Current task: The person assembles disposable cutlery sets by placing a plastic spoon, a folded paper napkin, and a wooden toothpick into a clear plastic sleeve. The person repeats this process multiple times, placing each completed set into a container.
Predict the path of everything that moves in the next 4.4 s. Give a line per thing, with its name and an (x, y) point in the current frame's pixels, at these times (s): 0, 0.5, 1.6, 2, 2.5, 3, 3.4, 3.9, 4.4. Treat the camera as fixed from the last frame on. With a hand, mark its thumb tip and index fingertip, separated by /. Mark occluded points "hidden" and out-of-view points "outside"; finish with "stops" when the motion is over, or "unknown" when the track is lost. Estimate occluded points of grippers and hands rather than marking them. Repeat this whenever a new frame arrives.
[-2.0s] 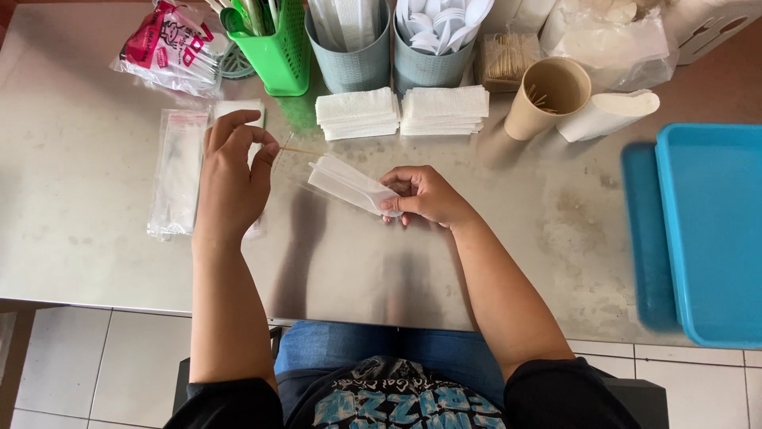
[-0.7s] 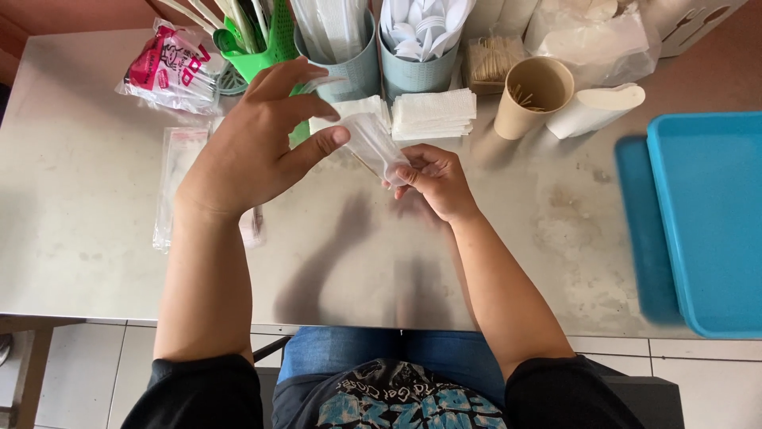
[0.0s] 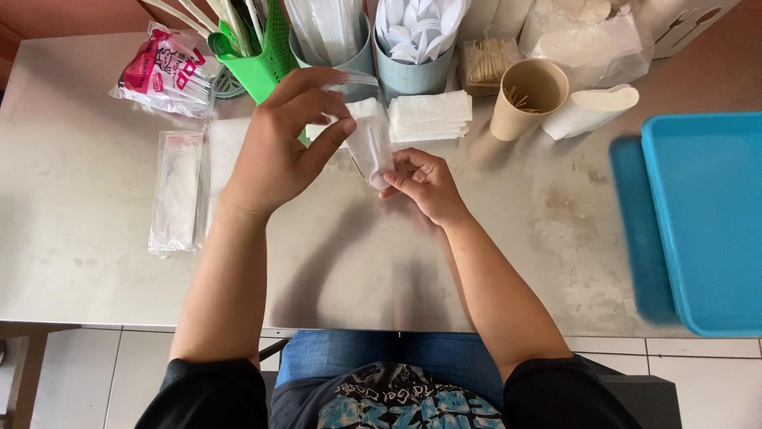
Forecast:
clear plastic sleeve with napkin and spoon: (368, 141) (351, 139) (315, 13) outside (329, 5) hidden hidden hidden hidden
left hand: (347, 121)/(346, 117) (374, 180)/(360, 185) (319, 52)/(303, 38) (319, 24)/(293, 6) (338, 53)/(301, 17) (328, 46)/(320, 42) (319, 36)/(315, 31) (366, 193)/(359, 183) (375, 200)/(367, 190)
right hand: (385, 176)/(382, 170) (374, 175)/(375, 171) (309, 9)/outside (313, 2)/outside (346, 22)/outside outside (341, 30)/(349, 33) (425, 181)/(432, 177) (426, 190)/(428, 184)

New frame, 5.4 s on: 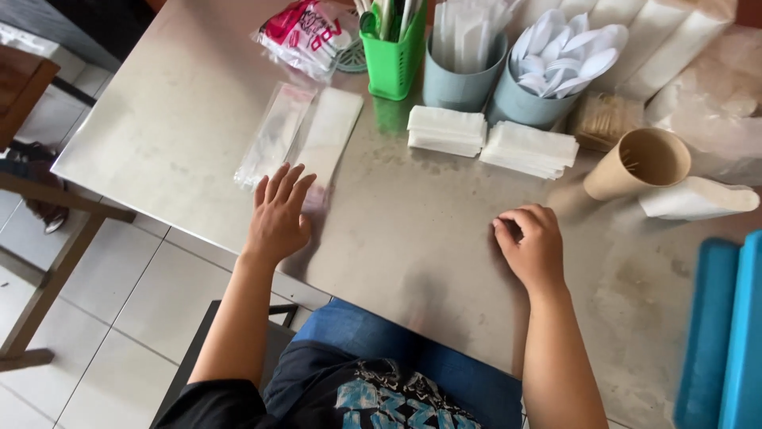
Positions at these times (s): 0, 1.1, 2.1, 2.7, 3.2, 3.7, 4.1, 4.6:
empty clear plastic sleeve: hidden (276, 140) (486, 239) (492, 223) (491, 221) (485, 220) (478, 219) (470, 227)
left hand: (300, 219)/(312, 179) (279, 170)/(288, 174) (444, 212)/(485, 233) (471, 253)/(477, 252) (465, 254)/(472, 254) (462, 239)/(464, 250) (457, 244)/(448, 264) (450, 279)/(425, 273)
right hand: (497, 222)/(503, 219) (498, 226)/(503, 224) (503, 223)/(535, 210) (513, 218)/(542, 209) (514, 216)/(535, 211) (511, 218)/(531, 213) (492, 220)/(509, 212) (484, 230)/(483, 217)

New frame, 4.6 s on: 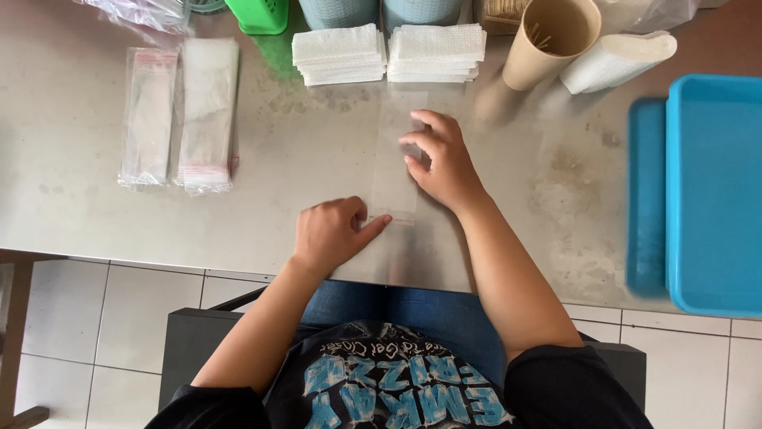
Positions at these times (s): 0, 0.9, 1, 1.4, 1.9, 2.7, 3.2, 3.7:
left hand: (384, 220)/(358, 221) (383, 216)/(381, 153) (381, 216)/(380, 155) (375, 219)/(378, 155) (367, 217)/(368, 155) (363, 215)/(365, 153) (365, 216)/(368, 154) (369, 213)/(370, 150)
right hand: (410, 157)/(404, 143) (410, 152)/(401, 138) (410, 148)/(405, 131) (415, 135)/(415, 122) outside outside outside outside

